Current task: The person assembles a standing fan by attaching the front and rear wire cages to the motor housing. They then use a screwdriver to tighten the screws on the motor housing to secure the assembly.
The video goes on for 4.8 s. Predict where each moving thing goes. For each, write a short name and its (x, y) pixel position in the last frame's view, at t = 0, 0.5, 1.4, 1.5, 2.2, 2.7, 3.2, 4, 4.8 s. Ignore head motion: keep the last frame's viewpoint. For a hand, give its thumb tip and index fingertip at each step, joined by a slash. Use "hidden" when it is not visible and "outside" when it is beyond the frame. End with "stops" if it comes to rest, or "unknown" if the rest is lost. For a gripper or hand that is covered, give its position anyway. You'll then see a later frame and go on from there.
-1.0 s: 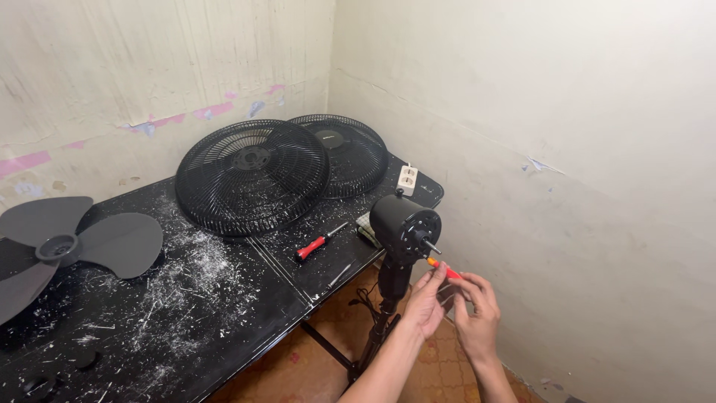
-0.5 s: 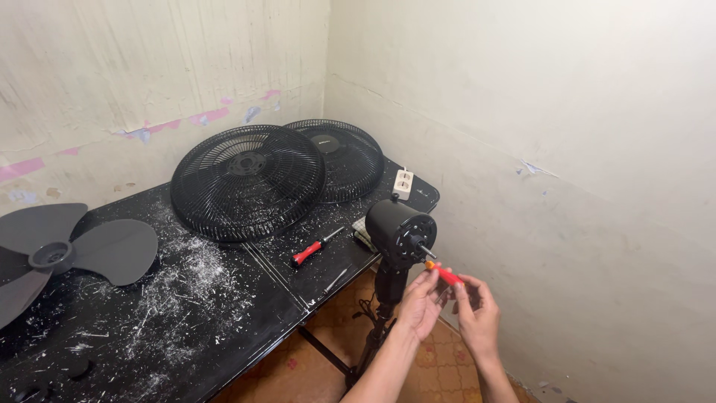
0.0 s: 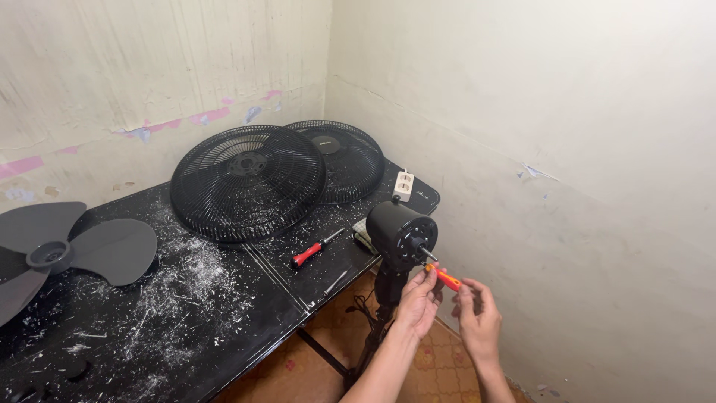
left hand: (431, 271)/(437, 264) (434, 265)/(438, 267) (433, 264)/(437, 265) (431, 270)/(437, 263) (407, 261)/(418, 257) (408, 258)/(417, 253) (405, 262)/(416, 255) (418, 263)/(420, 255) (411, 260)/(421, 255)
right hand: (461, 287)/(463, 278) (453, 293)/(450, 279) (454, 294)/(453, 279) (456, 292)/(463, 275) (447, 294)/(446, 279) (446, 290)/(449, 275) (448, 289)/(457, 274) (460, 288)/(448, 300) (444, 297)/(446, 287)

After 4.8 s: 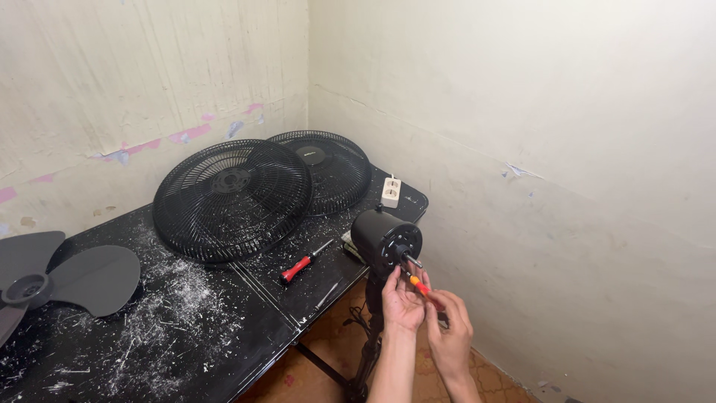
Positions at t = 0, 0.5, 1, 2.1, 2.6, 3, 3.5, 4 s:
red and yellow screwdriver: (421, 287) (420, 286) (418, 284) (429, 300) (419, 321) (366, 327) (300, 316) (277, 314)
small screw: hidden hidden hidden hidden (411, 298) (347, 294) (253, 320) (226, 340)
left hand: (396, 268)/(407, 262) (394, 269)/(407, 262) (394, 266)/(404, 262) (404, 273)/(413, 269) (409, 296)/(414, 294) (342, 300)/(340, 300) (253, 325)/(248, 327) (224, 345)/(221, 342)
right hand: (430, 305)/(431, 294) (428, 303)/(432, 289) (435, 298)/(439, 285) (434, 315)/(441, 305) (420, 335)/(420, 322) (370, 341)/(371, 330) (300, 323)/(304, 313) (274, 321)/(282, 308)

